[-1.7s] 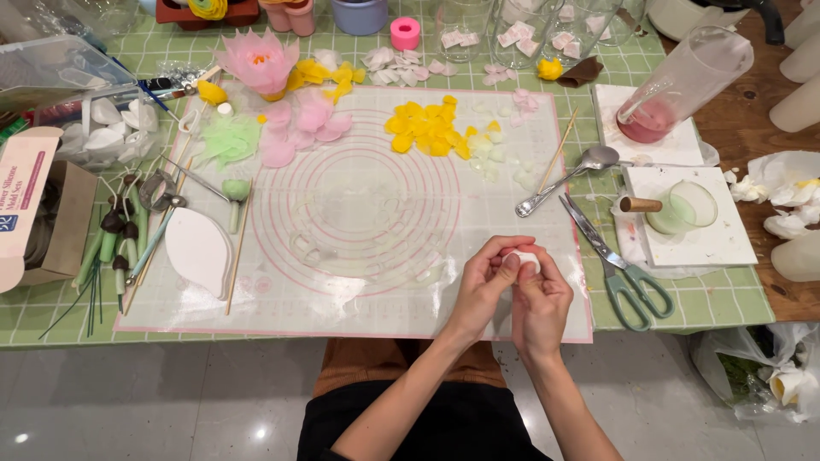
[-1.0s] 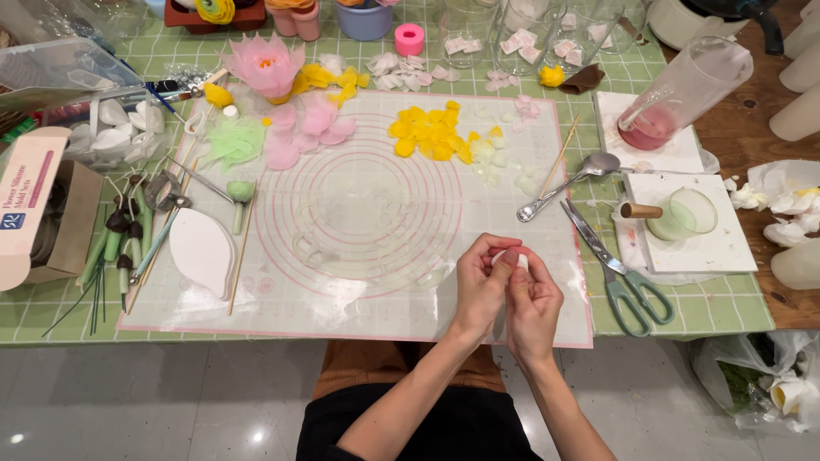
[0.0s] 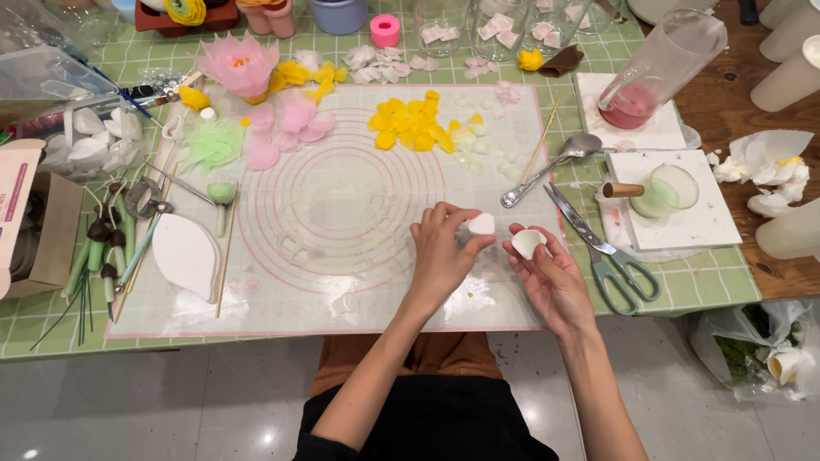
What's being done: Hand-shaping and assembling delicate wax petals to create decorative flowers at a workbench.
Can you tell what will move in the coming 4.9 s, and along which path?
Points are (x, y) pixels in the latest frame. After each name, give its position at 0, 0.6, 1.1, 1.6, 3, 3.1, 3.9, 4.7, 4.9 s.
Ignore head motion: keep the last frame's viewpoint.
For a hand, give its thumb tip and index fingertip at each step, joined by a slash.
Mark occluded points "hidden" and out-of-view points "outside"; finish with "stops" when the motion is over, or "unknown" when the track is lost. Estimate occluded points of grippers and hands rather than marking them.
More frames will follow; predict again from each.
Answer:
white convex petal mold half: (482, 224) (475, 237) (469, 248) stops
white concave petal mold half: (527, 242) (527, 247) (545, 245) (543, 247) (485, 275) (480, 276) (408, 236) (381, 230) (381, 231)
small white petal cutter: hidden hidden (459, 268) hidden (328, 236) (339, 231) (355, 231) stops
translucent pale wax petal: (527, 241) (524, 245) (493, 164) hidden hidden hidden hidden hidden hidden
left hand: (492, 241)/(478, 218) (520, 247)/(513, 238) (494, 186)/(493, 159) (479, 280)/(465, 268) (338, 246)/(324, 228) (348, 242)/(336, 223) (350, 242)/(349, 226) stops
right hand: (540, 246)/(526, 228) (535, 252)/(531, 238) (559, 246)/(549, 233) (560, 243)/(545, 227) (476, 260)/(467, 255) (466, 261)/(457, 257) (382, 236)/(374, 227) (358, 241)/(354, 221) (357, 242)/(355, 227)

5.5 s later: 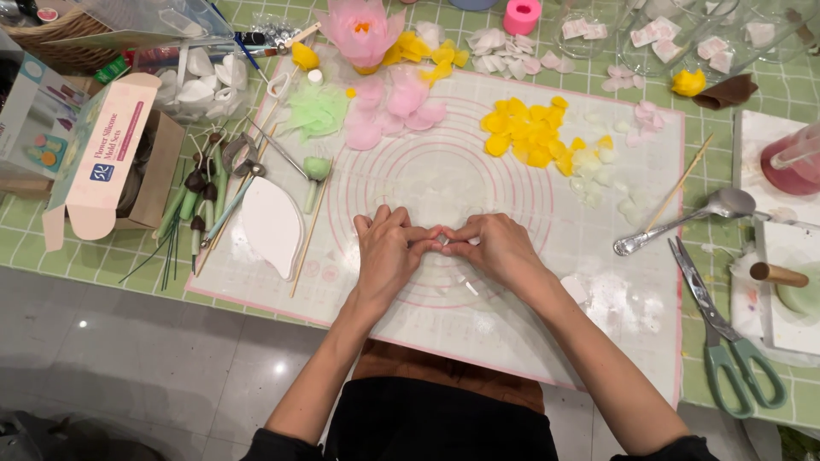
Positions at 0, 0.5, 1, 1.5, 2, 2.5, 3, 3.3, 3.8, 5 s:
small white petal cutter: (441, 238) (442, 239) (442, 241) (449, 235) (449, 230) (442, 232) (443, 240) (443, 235) (456, 243) (567, 305)
translucent pale wax petal: hidden hidden hidden hidden hidden hidden hidden hidden (456, 246) (569, 305)
left hand: (439, 246)/(435, 234) (438, 243)/(437, 235) (435, 239)/(435, 234) (443, 238)/(435, 233) (438, 239)/(432, 207) (447, 239)/(437, 216) (442, 246)/(444, 233) (444, 246)/(452, 225) (453, 247)/(458, 228) (564, 307)/(567, 297)
right hand: (447, 252)/(446, 240) (445, 251)/(447, 239) (446, 251)/(450, 236) (465, 240)/(451, 238) (471, 244)/(453, 243) (456, 257)/(453, 212) (448, 266)/(453, 224) (449, 265)/(453, 223) (465, 267)/(468, 221) (568, 318)/(569, 296)

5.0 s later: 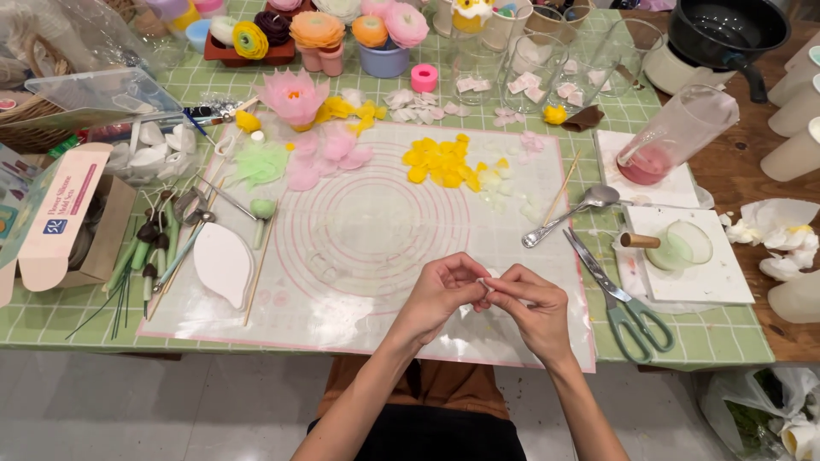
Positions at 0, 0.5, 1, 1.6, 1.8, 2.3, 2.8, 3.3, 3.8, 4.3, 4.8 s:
white convex petal mold half: (494, 276) (494, 276) (494, 276) hidden hidden hidden (493, 277) (500, 256) (521, 286) stops
white concave petal mold half: hidden (531, 299) (523, 293) (513, 286) (511, 284) (504, 292) (526, 288) (532, 286) (523, 296) stops
small white petal cutter: (484, 284) (485, 287) (468, 290) stops
translucent pale wax petal: (487, 286) (491, 285) (500, 283) (512, 282) (510, 282) (505, 289) (526, 287) (532, 285) hidden hidden hidden
left hand: (483, 288)/(485, 279) (489, 286)/(480, 283) (460, 284)/(473, 276) (502, 287)/(499, 281) (504, 286)/(498, 282) (500, 281)/(494, 279) (494, 296)/(500, 265) (492, 273)/(504, 239) (505, 299)/(539, 259) (524, 300)/(522, 274) (515, 290)/(520, 280)
right hand: (489, 297)/(485, 277) (499, 286)/(493, 280) (521, 275)/(513, 272) (527, 277)/(503, 264) (526, 276)/(503, 260) (515, 287)/(500, 268) (543, 287)/(526, 268) (558, 279)/(530, 267) (537, 285)/(518, 273) (528, 295)/(522, 273) (525, 295)/(521, 275)

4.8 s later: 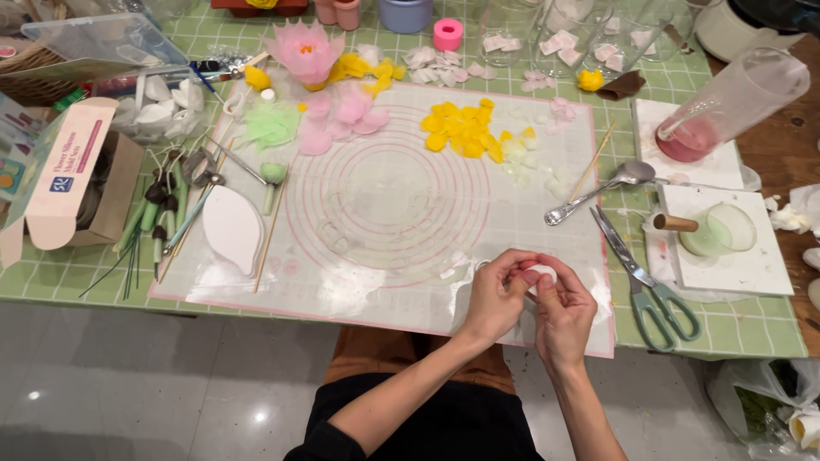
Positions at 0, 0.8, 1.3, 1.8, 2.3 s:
white convex petal mold half: (542, 274) (524, 251) (520, 247) stops
white concave petal mold half: (541, 280) (551, 264) (544, 266) (551, 265) (564, 269)
translucent pale wax petal: hidden (551, 262) (544, 265) (547, 260) (502, 150)
left hand: (534, 271)/(540, 260) (525, 240)/(516, 238) (532, 249)/(538, 243) (539, 250)/(543, 243) (497, 157)/(504, 147)
right hand: (545, 276)/(541, 255) (565, 269)/(555, 245) (561, 269)/(549, 249) (564, 270)/(554, 249) (584, 272)/(572, 251)

